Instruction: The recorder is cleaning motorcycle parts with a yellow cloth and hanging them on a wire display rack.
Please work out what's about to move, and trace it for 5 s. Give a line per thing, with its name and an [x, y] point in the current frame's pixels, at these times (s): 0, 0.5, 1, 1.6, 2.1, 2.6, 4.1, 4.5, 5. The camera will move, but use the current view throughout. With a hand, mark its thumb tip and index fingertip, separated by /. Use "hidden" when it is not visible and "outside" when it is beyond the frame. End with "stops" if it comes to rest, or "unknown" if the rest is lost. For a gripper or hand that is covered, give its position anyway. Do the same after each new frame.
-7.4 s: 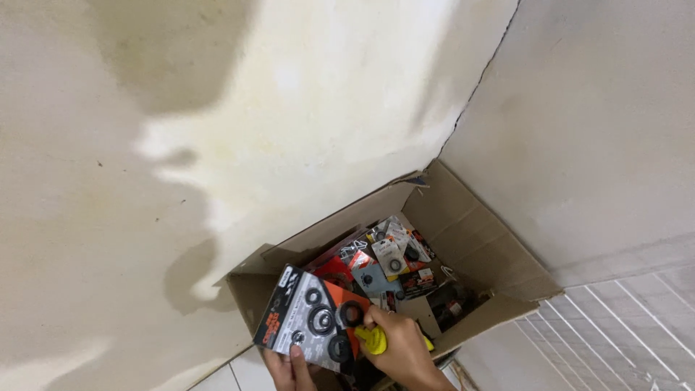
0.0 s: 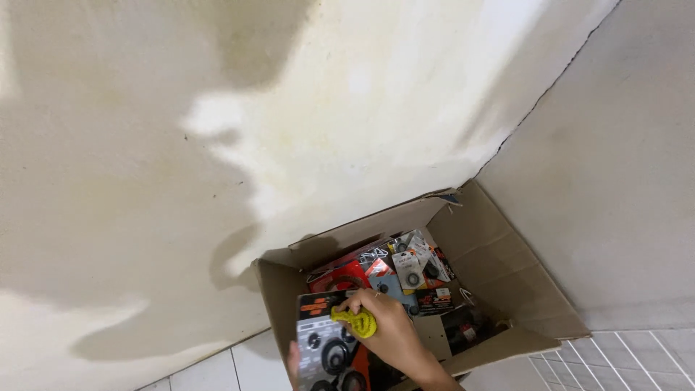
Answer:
black, grey and orange oil seal pack: hidden hidden [317, 346] [313, 345] [308, 345] [301, 345] [294, 349] [318, 339] [315, 339]
yellow cloth with black backing: [361, 323] [378, 319] [353, 346] [352, 357] [360, 359] [359, 364] outside [338, 376] [336, 373]
right hand: [344, 323]/[360, 310] [361, 329]/[374, 311] [341, 349]/[351, 332] [348, 359]/[345, 343] [343, 364]/[356, 347] [341, 369]/[356, 352] outside/[350, 390] [318, 371]/[339, 368] [332, 372]/[332, 352]

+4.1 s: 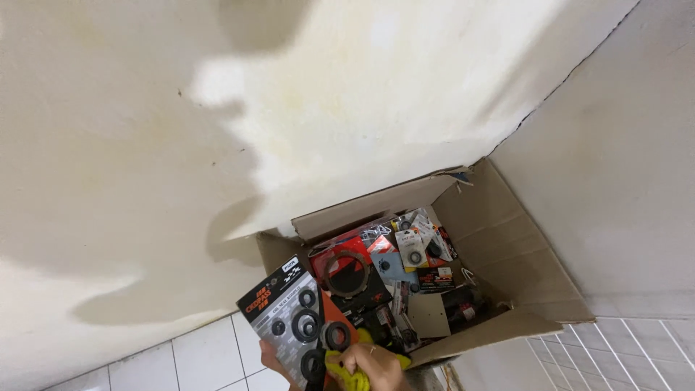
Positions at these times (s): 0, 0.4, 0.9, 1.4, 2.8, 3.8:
black, grey and orange oil seal pack: [302, 325] [325, 314] [322, 315] hidden [319, 318] [319, 320]
yellow cloth with black backing: [350, 375] [346, 354] [344, 352] [327, 337] [345, 319] [339, 365]
left hand: [277, 328]/[306, 288] [286, 341]/[317, 310] [285, 324]/[320, 288] unknown
right hand: [348, 376]/[357, 368] [327, 348]/[348, 346] [341, 350]/[342, 331] [319, 318]/[335, 317] [334, 316]/[341, 309] [327, 354]/[329, 351]

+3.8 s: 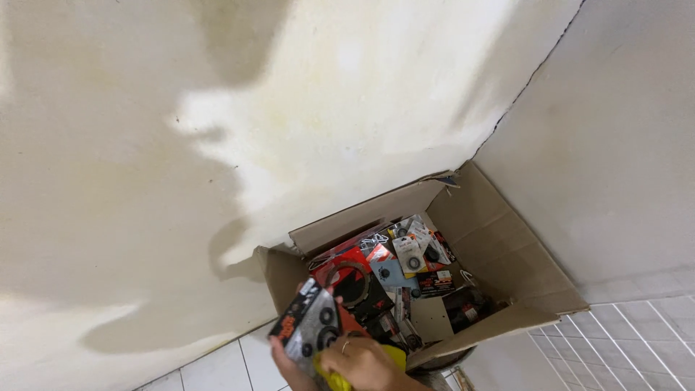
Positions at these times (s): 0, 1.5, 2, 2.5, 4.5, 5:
black, grey and orange oil seal pack: [319, 330] [313, 320] [327, 313] [293, 316] hidden outside
yellow cloth with black backing: [342, 375] [344, 359] [406, 350] [375, 346] hidden hidden
left hand: [272, 331]/[305, 285] [284, 325]/[313, 279] [280, 313]/[290, 279] [265, 336]/[292, 267] unknown
right hand: [330, 365]/[332, 361] [338, 349]/[353, 347] [381, 342]/[393, 335] [365, 341]/[368, 335] unknown

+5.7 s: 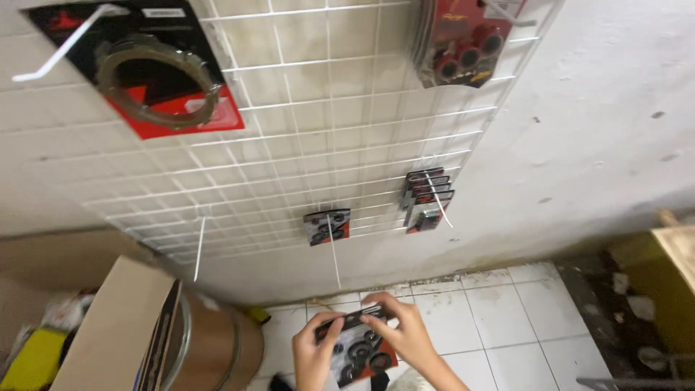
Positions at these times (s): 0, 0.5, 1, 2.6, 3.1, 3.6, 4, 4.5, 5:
black, grey and orange oil seal pack: [358, 348] [355, 318] [337, 249] [338, 252] [338, 252] [338, 252] [338, 252] hidden hidden
yellow cloth with black backing: [35, 361] [35, 361] [35, 361] [35, 361] [35, 361] [35, 361] [35, 361] [73, 360] outside
left hand: [337, 321]/[338, 319] [341, 299]/[341, 296] [325, 242]/[326, 239] unknown
right hand: [362, 321]/[364, 303] [358, 293]/[357, 286] [350, 239]/[347, 233] unknown

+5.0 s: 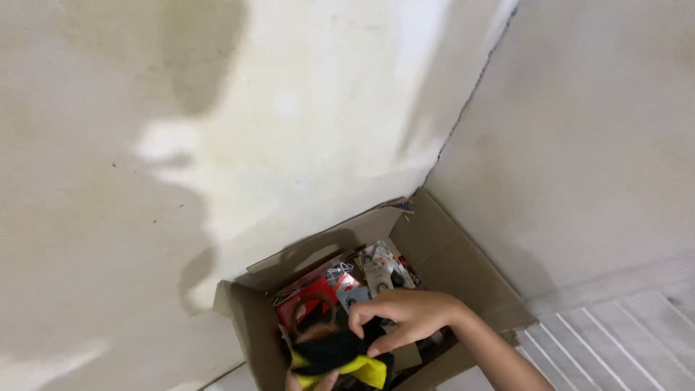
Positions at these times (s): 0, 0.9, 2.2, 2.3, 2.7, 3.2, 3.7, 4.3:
yellow cloth with black backing: [339, 358] [335, 337] [345, 348] [346, 350] [344, 358] [345, 351] [334, 351] [342, 358]
left hand: [331, 382]/[316, 360] [336, 359]/[323, 340] [330, 357]/[329, 342] [332, 356]/[333, 342] [326, 354]/[333, 349] [329, 359]/[332, 346] [313, 362]/[316, 355] [308, 368]/[308, 360]
right hand: [371, 353]/[362, 332] [345, 356]/[343, 326] [343, 355]/[348, 346] [343, 355]/[348, 348] [336, 352]/[335, 347] [335, 355]/[337, 335] [350, 341]/[357, 303] [372, 335]/[375, 325]

